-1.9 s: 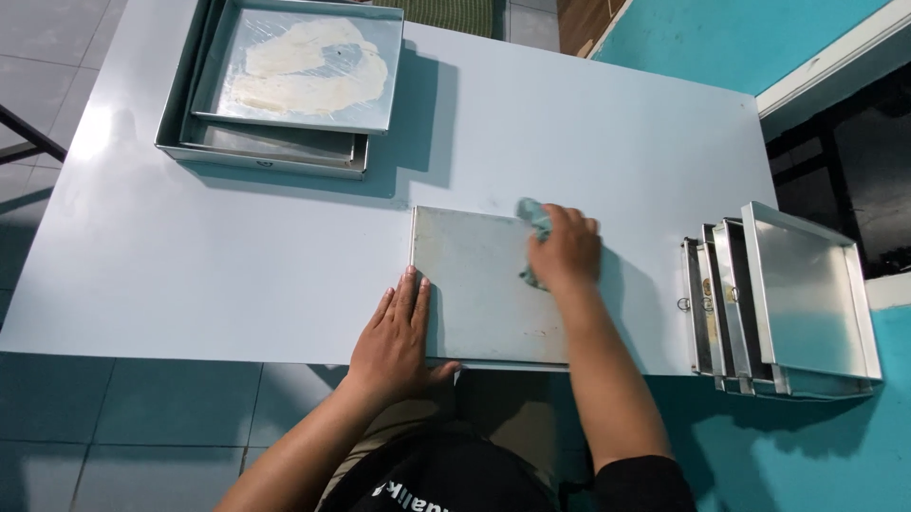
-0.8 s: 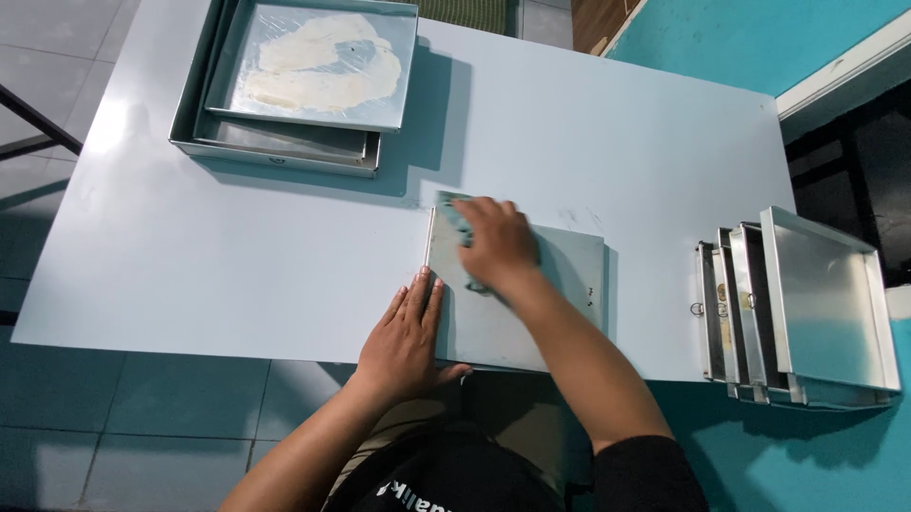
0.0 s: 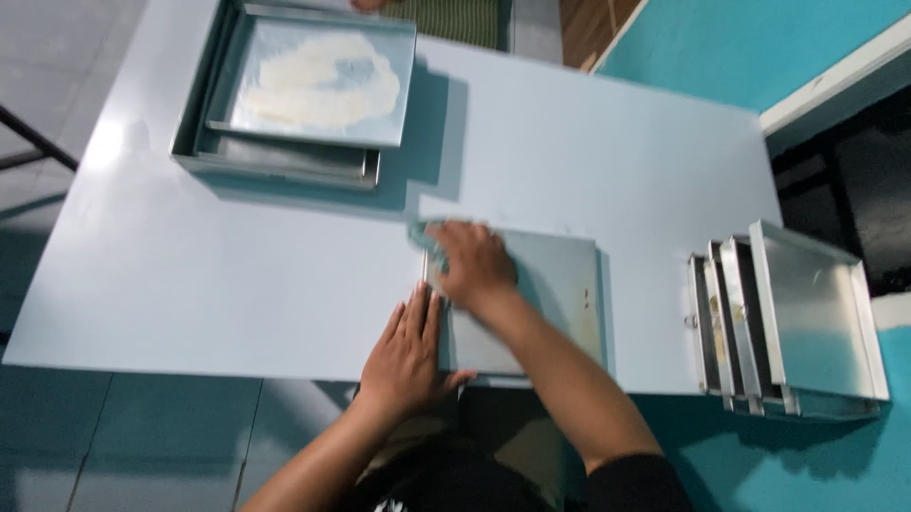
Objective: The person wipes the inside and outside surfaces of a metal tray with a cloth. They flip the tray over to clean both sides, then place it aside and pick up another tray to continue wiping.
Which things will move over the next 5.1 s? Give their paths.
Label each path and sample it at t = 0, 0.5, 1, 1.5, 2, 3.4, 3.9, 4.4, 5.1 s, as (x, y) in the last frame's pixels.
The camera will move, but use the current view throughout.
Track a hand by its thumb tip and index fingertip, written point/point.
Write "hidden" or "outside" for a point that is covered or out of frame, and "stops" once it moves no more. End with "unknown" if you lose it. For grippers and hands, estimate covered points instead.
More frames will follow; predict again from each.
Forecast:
green cloth: (430, 245) (561, 267) (500, 310) (576, 293) (565, 306) (537, 304) (608, 313) (530, 305) (503, 263)
right hand: (441, 267)/(431, 233) (562, 273)/(566, 242) (475, 346)/(455, 303) (540, 325)/(545, 289) (531, 335)/(524, 300) (484, 338)/(474, 300) (587, 336)/(592, 306) (485, 342)/(477, 307) (468, 298)/(461, 262)

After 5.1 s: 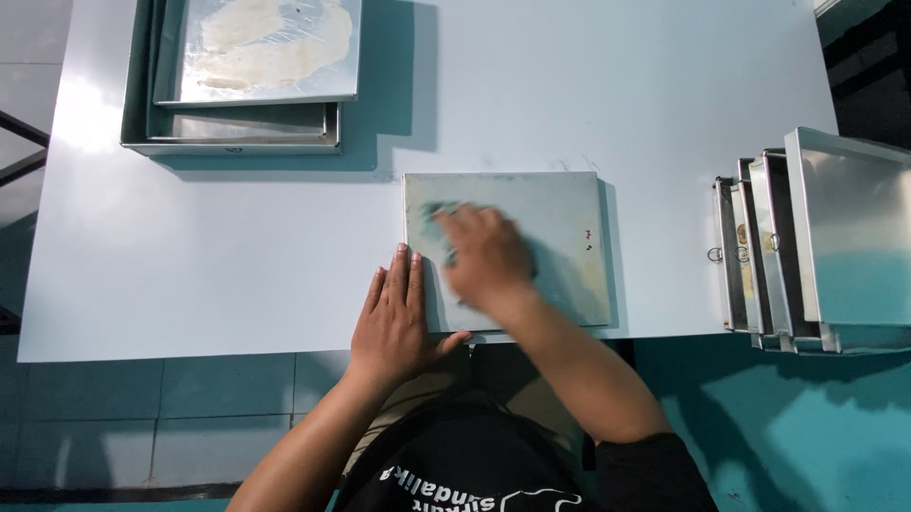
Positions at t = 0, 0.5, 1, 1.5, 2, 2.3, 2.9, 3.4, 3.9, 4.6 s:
green cloth: (440, 228) (557, 209) (446, 276) (614, 237) (646, 265) (612, 249) (585, 280) (628, 315) stops
clean shallow metal tray: (507, 252) (498, 255) (509, 257) (510, 264) (513, 310) (508, 301) (446, 174) (468, 197) (519, 165) (513, 170)
left hand: (471, 337)/(419, 258) (471, 338)/(418, 259) (467, 336)/(420, 259) (468, 340)/(418, 262) (411, 355)/(406, 307) (369, 309)/(371, 298) (338, 252)/(337, 264) (354, 264)/(361, 266) (444, 267)/(445, 267) (495, 307)/(488, 296)
right hand: (453, 257)/(440, 219) (563, 217)/(572, 182) (459, 304)/(447, 261) (614, 238)/(628, 215) (642, 255)/(657, 232) (597, 257)/(602, 231) (581, 265)/(592, 233) (560, 361)/(597, 304) (516, 328)/(507, 312) (533, 297)/(530, 302)

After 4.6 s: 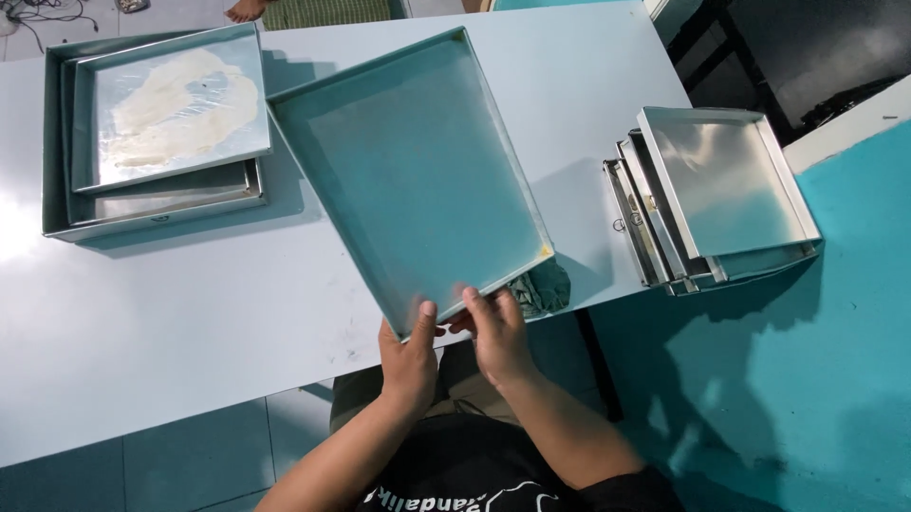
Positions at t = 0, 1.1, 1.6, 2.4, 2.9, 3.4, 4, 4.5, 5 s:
green cloth: (542, 289) (542, 289) (542, 289) (496, 273) (504, 279) (510, 275) (517, 266) stops
clean shallow metal tray: (410, 179) (751, 168) (754, 174) (734, 177) stops
shallow metal tray with cream smear: (171, 110) (171, 110) (171, 110) (171, 110) (166, 116) (164, 111) (377, 183) (381, 277) (377, 269)
left hand: (431, 306)/(426, 300) (387, 330)/(379, 307) (386, 327)/(384, 313) (225, 191)/(238, 194) (219, 153)/(238, 155) (237, 164)/(249, 152) (315, 260)/(329, 270) (277, 279)/(284, 267) (269, 250)/(281, 228)
right hand: (465, 291)/(465, 298) (824, 239)/(804, 238) (830, 254)/(778, 270) (507, 268)/(512, 270) (509, 273)/(516, 269) (511, 274)/(517, 268) (491, 281)/(526, 261) (500, 277)/(524, 260) (524, 270)/(535, 242)

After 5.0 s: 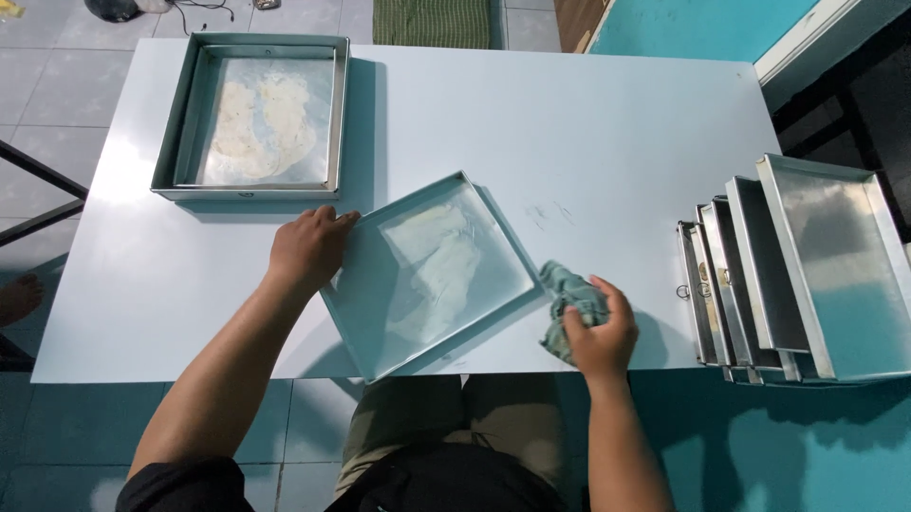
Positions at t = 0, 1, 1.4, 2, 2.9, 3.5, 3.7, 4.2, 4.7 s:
green cloth: (569, 304) (526, 310) (506, 327) (510, 273) (514, 269) (511, 354) (514, 303) (518, 312) (520, 309)
left hand: (334, 236)/(349, 217) (409, 365)/(396, 352) (409, 365)/(400, 359) stops
right hand: (573, 308)/(591, 282) (537, 337)/(529, 308) (506, 330)/(508, 317) (504, 243)/(510, 232) (512, 244)/(512, 236) (521, 331)/(523, 334) (525, 276)/(520, 280) (519, 293)/(514, 287) (524, 288)/(520, 283)

